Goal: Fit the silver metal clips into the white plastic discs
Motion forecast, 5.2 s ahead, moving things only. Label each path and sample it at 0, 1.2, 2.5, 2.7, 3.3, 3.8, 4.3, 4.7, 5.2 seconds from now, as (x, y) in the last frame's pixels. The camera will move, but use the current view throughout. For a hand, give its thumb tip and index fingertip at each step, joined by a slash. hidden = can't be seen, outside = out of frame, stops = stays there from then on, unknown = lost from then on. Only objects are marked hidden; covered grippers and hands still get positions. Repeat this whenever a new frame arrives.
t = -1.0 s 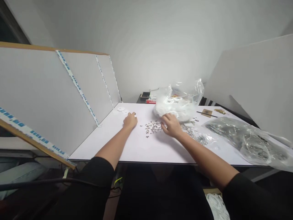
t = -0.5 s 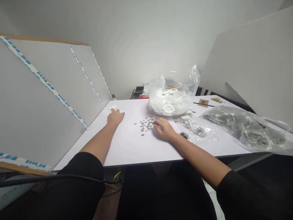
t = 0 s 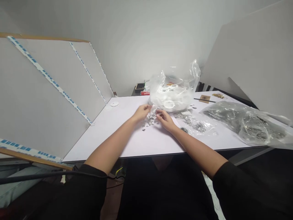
white plastic disc: (153, 112) (168, 114) (171, 112) (171, 112) (169, 112) (161, 119) stops
small silver metal clip: hidden hidden (163, 116) (163, 115) (160, 112) (153, 115) (154, 114) stops
left hand: (153, 106)/(150, 110) (151, 117)/(153, 117) (163, 118)/(165, 117) (164, 117)/(165, 117) (159, 114)/(159, 115) (157, 116)/(155, 117) (157, 113)/(155, 115) (155, 115)/(156, 114) (157, 115)/(157, 115)
right hand: (156, 116)/(156, 112) (169, 112)/(168, 112) (172, 110)/(171, 110) (173, 109)/(171, 110) (170, 110)/(168, 110) (163, 115)/(160, 115) (160, 116)/(160, 113) (162, 118)/(160, 112) (162, 118)/(160, 113)

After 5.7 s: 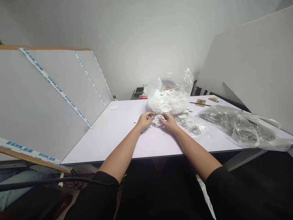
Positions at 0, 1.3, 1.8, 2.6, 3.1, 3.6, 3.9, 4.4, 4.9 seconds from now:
left hand: (154, 117)/(155, 115) (138, 133)/(138, 130) (144, 121)/(143, 121) (154, 118)/(154, 119) (154, 118)/(153, 119) (155, 119)/(153, 120) (155, 120)/(154, 119) (156, 118)/(155, 117) (156, 122)/(156, 118)
right hand: (159, 120)/(159, 118) (161, 120)/(160, 117) (160, 120)/(160, 118) (159, 121)/(159, 119) (159, 120)/(158, 118) (158, 122)/(156, 119) (158, 121)/(156, 119) (155, 125)/(156, 114) (154, 128)/(155, 117)

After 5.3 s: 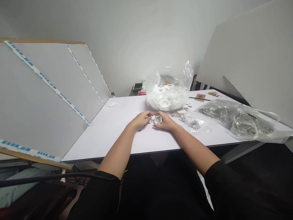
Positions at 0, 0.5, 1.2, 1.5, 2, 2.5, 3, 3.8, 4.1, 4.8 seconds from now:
white plastic disc: (157, 120) (158, 120) (158, 121) (158, 121) (158, 121) (161, 114) (157, 112) (156, 112) (157, 112) (152, 119)
left hand: (151, 118)/(153, 116) (151, 121)/(154, 122) (153, 122)/(155, 123) (153, 122)/(154, 123) (154, 122)/(156, 122) (155, 118)/(157, 116) (156, 113)/(154, 113) (155, 115)/(152, 115) (155, 115)/(153, 115) (121, 108)/(121, 109)
right hand: (153, 126)/(154, 116) (156, 127)/(155, 119) (156, 127)/(155, 119) (156, 127)/(156, 120) (156, 127)/(156, 119) (155, 116)/(160, 113) (159, 112)/(156, 115) (158, 113)/(156, 118) (158, 112)/(156, 116) (149, 126)/(150, 118)

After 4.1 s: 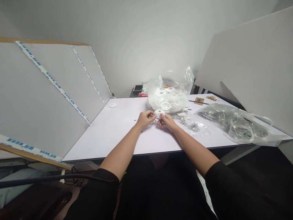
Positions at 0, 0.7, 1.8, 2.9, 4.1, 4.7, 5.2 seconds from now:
white plastic disc: (159, 114) (154, 121) (153, 124) (154, 124) (156, 119) stops
small silver metal clip: hidden hidden (144, 116) (144, 115) (151, 117) stops
left hand: (157, 117)/(155, 116) (122, 109)/(122, 110) (142, 116)/(144, 118) (142, 117)/(142, 117) (153, 120)/(151, 120) stops
right hand: (161, 113)/(157, 117) (151, 127)/(151, 119) (155, 124)/(152, 123) (155, 123)/(152, 123) (158, 119)/(158, 118) (157, 120)/(157, 119) (156, 120)/(157, 119)

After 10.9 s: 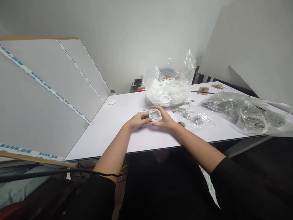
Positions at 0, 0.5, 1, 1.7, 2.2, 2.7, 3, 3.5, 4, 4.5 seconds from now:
left hand: (153, 121)/(152, 121) (153, 119)/(149, 120) (154, 118)/(150, 119) (153, 118)/(151, 119) (155, 117)/(153, 114) (154, 119)/(150, 118) (154, 120)/(151, 120) (155, 120)/(151, 121) (155, 120)/(151, 120) (150, 119)/(154, 118)
right hand: (150, 124)/(150, 108) (150, 123)/(153, 110) (151, 120)/(154, 109) (152, 119)/(154, 109) (151, 120)/(156, 107) (151, 124)/(156, 109) (150, 125)/(155, 110) (150, 124)/(155, 110) (150, 124)/(154, 110) (156, 122)/(156, 114)

